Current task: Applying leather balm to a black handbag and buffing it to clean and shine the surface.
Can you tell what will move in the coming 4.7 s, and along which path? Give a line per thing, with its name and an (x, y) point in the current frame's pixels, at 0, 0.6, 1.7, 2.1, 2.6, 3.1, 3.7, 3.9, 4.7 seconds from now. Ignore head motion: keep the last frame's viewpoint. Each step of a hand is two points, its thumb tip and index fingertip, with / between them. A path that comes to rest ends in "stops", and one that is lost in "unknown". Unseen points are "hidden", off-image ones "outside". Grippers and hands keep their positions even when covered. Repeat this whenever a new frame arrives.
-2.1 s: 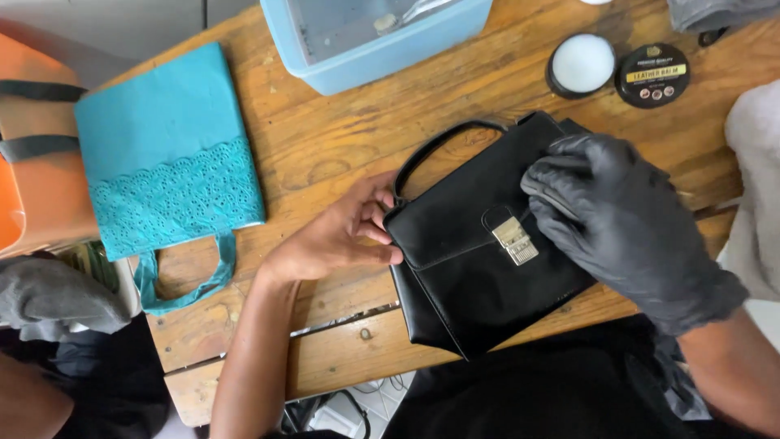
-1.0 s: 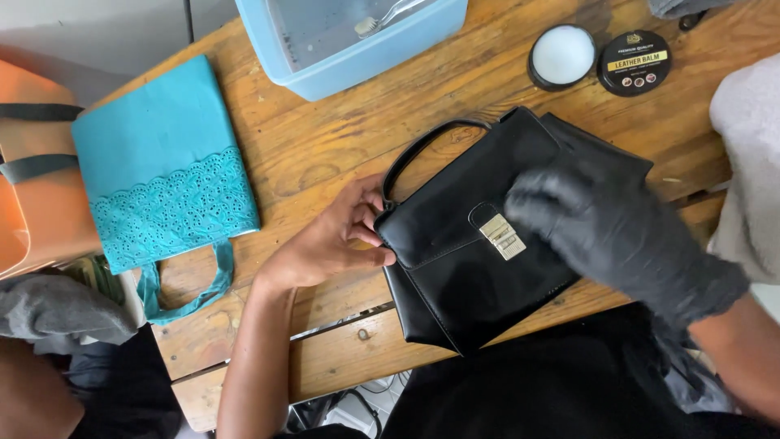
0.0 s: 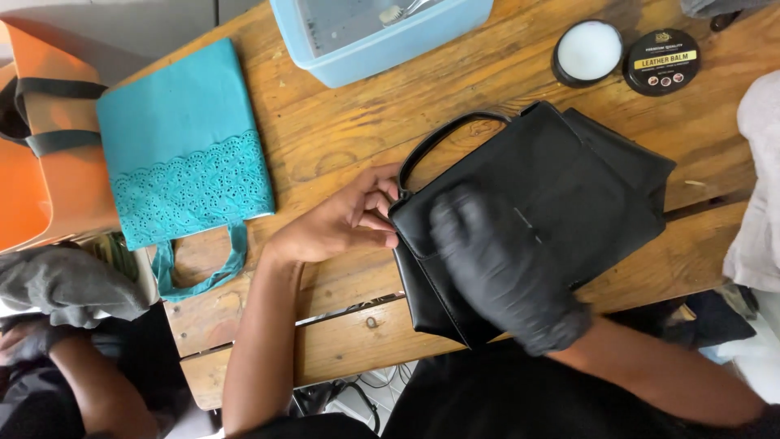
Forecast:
black leather handbag: (526, 219) (527, 219) (510, 200) (524, 197) (512, 198) (518, 203) (515, 213) (508, 205) (521, 198)
dark round applicator pad: (453, 219) (453, 186) (603, 133) (486, 169) (557, 108) (476, 163) (439, 195) (555, 106) (444, 172)
left hand: (396, 242)/(408, 169) (396, 242)/(406, 167) (393, 202)/(389, 153) (417, 222)/(396, 161) (418, 222)/(400, 157) (415, 231)/(395, 159) (419, 228)/(399, 158) (419, 224)/(399, 156) (414, 222)/(398, 159)
right hand: (453, 227)/(441, 194) (447, 202)/(451, 190) (573, 159)/(593, 111) (473, 181)/(478, 163) (542, 152)/(532, 130) (449, 177)/(472, 152) (434, 209)/(427, 181) (527, 142)/(527, 98) (454, 192)/(442, 154)

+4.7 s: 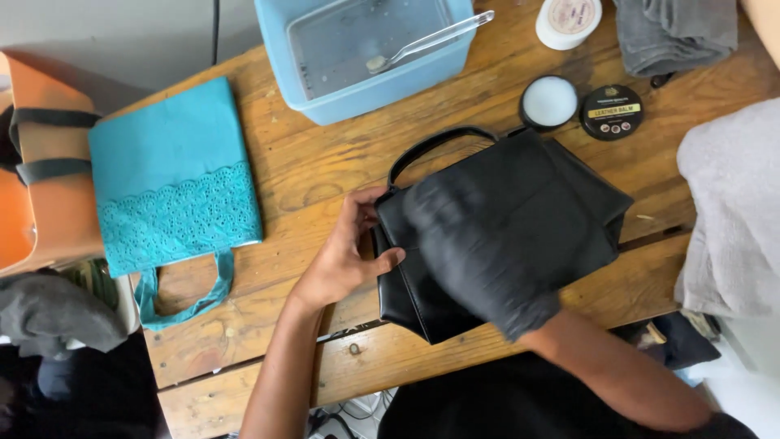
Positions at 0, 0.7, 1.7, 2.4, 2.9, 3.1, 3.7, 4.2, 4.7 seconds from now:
black leather handbag: (500, 229) (495, 230) (492, 230) (496, 233) (499, 233) (502, 233) (505, 231) (495, 238) (482, 275)
dark round applicator pad: (429, 205) (531, 233) (585, 173) (561, 92) (553, 103) (553, 108) (614, 77) outside (731, 164)
left hand: (401, 250)/(386, 192) (402, 247)/(388, 190) (397, 247)/(388, 190) (399, 247)/(388, 190) (400, 248)/(391, 190) (400, 247)/(390, 191) (414, 220)/(398, 163) (531, 173)/(500, 140) (510, 213)/(520, 183)
right hand: (438, 223)/(427, 188) (522, 256)/(512, 214) (584, 189)/(554, 161) (546, 96)/(547, 70) (541, 104)/(554, 84) (557, 100)/(567, 102) (584, 110)/(586, 87) outside (776, 168)/(745, 115)

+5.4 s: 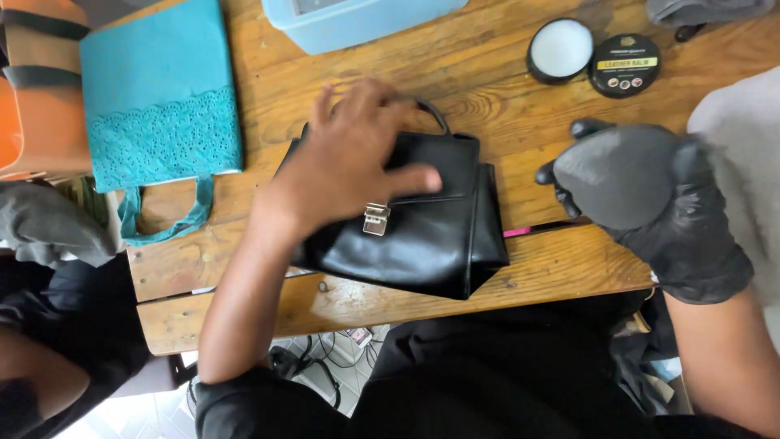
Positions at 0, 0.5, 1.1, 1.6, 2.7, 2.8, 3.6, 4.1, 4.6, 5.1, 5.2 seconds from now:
black leather handbag: (396, 213) (385, 208) (383, 211) (381, 208) (383, 210) (382, 210) (379, 208) (379, 195) (380, 200) stops
dark round applicator pad: (619, 174) (529, 183) (502, 211) (503, 267) (498, 299) (495, 297) (491, 277) (490, 168) (497, 266) (490, 166) (490, 205)
left hand: (436, 175)/(408, 106) (358, 114)/(364, 94) (353, 107)/(359, 96) (354, 106)/(361, 93) (351, 104)/(357, 94) (350, 106)/(356, 95) (348, 107)/(353, 95) (339, 99)/(345, 88) stops
right hand: (688, 153)/(589, 128) (511, 195)/(496, 162) (490, 236)/(474, 208) (486, 297)/(476, 271) (515, 294)/(491, 280) (493, 304)/(474, 285) (480, 295)/(466, 272) (475, 182)/(474, 158) (486, 287)/(466, 253) (479, 184)/(467, 163) (483, 226)/(468, 203)

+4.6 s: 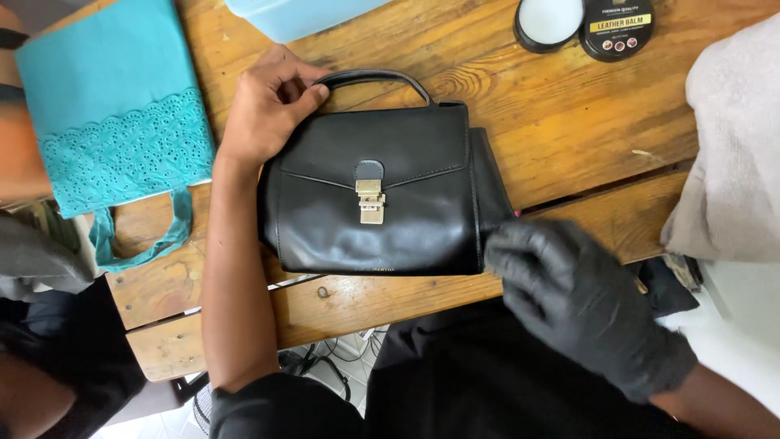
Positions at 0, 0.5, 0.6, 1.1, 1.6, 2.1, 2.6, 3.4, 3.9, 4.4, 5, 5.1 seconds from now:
black leather handbag: (378, 191) (377, 190) (373, 193) (377, 195) (376, 187) (379, 189) (378, 194) (400, 209) (426, 206) (526, 196) (453, 202) (447, 202)
dark round applicator pad: (514, 250) (498, 144) (501, 186) (503, 150) (537, 229) (532, 261) (521, 282) (619, 236) (634, 238) (682, 230) (617, 273) (636, 256)
left hand: (323, 87)/(326, 78) (323, 87)/(327, 74) (322, 88)/(327, 75) (322, 88)/(327, 74) (322, 88)/(326, 75) (323, 87)/(328, 75) (321, 88)/(325, 75) (448, 177)/(445, 119) (458, 169)/(450, 134) (558, 253)/(538, 304) (511, 286)/(513, 261) (545, 316)/(513, 280)
right hand: (505, 273)/(481, 240) (488, 165)/(473, 143) (495, 209)/(477, 187) (498, 174)/(479, 135) (531, 267)/(509, 231) (514, 281)/(498, 253) (511, 296)/(493, 272) (606, 243)/(600, 204) (624, 248)/(613, 204) (677, 241)/(658, 204) (599, 271)/(585, 238) (618, 254)/(609, 225)

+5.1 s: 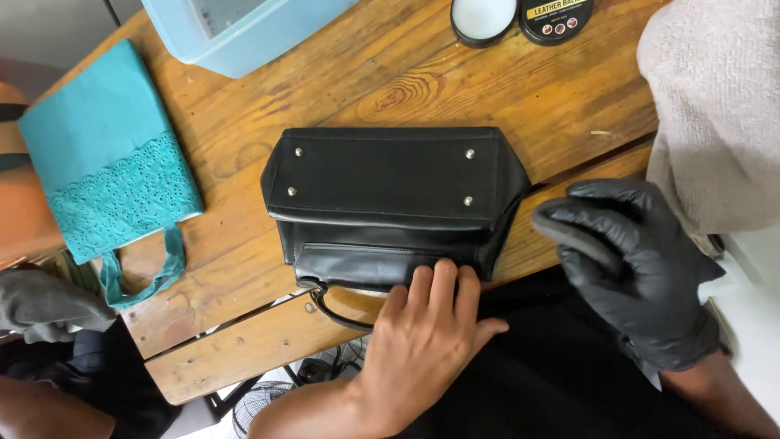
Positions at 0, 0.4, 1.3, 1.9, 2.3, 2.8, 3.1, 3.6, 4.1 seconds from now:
black leather handbag: (390, 210) (391, 213) (365, 212) (361, 214) (362, 215) (363, 219) (366, 215) (366, 211) (370, 205)
dark round applicator pad: (578, 241) (566, 253) (485, 254) (500, 233) (473, 277) (468, 284) (507, 243) (569, 211) (520, 179)
left hand: (499, 310)/(459, 278) (442, 247)/(447, 124) (450, 188)/(410, 129) (436, 196)/(427, 134) (441, 201)/(428, 145) (437, 199)/(437, 132) (441, 192)/(438, 129) (436, 204)/(446, 133) (463, 232)/(430, 123)
right hand: (561, 241)/(549, 213) (550, 257)/(532, 227) (476, 267)/(459, 244) (493, 245)/(479, 220) (471, 307)/(443, 271) (464, 304)/(445, 278) (501, 274)/(491, 242) (564, 240)/(575, 189) (504, 193)/(490, 170)

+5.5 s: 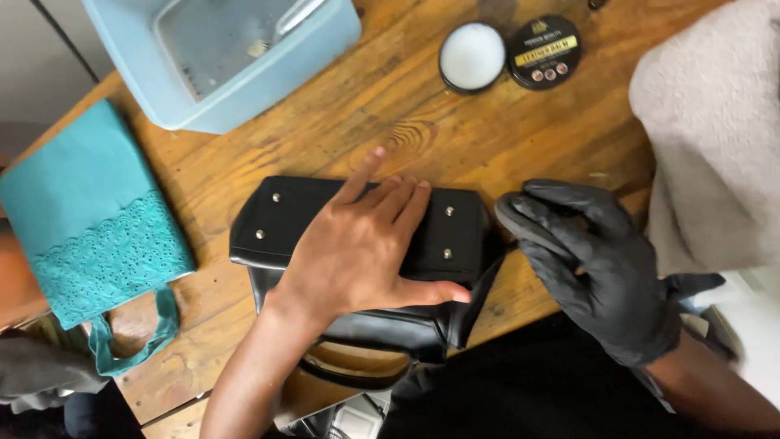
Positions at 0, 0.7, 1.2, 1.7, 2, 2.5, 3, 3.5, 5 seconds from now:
black leather handbag: (366, 262) (355, 269) (358, 280) (361, 258) (355, 268) (356, 256) (361, 251) (351, 262) (389, 266)
dark round applicator pad: (531, 228) (525, 237) (508, 230) (513, 297) (511, 265) (483, 248) (468, 265) (531, 67) (343, 195)
left hand: (468, 304)/(419, 187) (478, 212)/(361, 189) (486, 202)/(380, 197) (453, 173)/(395, 177) (450, 308)/(424, 162) (453, 305)/(375, 155) (451, 305)/(373, 163) (265, 252)/(210, 188) (353, 293)/(282, 192)
right hand: (526, 243)/(506, 204) (510, 248)/(507, 241) (487, 259)/(492, 231) (514, 328)/(493, 300) (503, 284)/(488, 243) (474, 275)/(451, 247) (466, 286)/(445, 260) (501, 80)/(484, 51) (355, 222)/(320, 198)

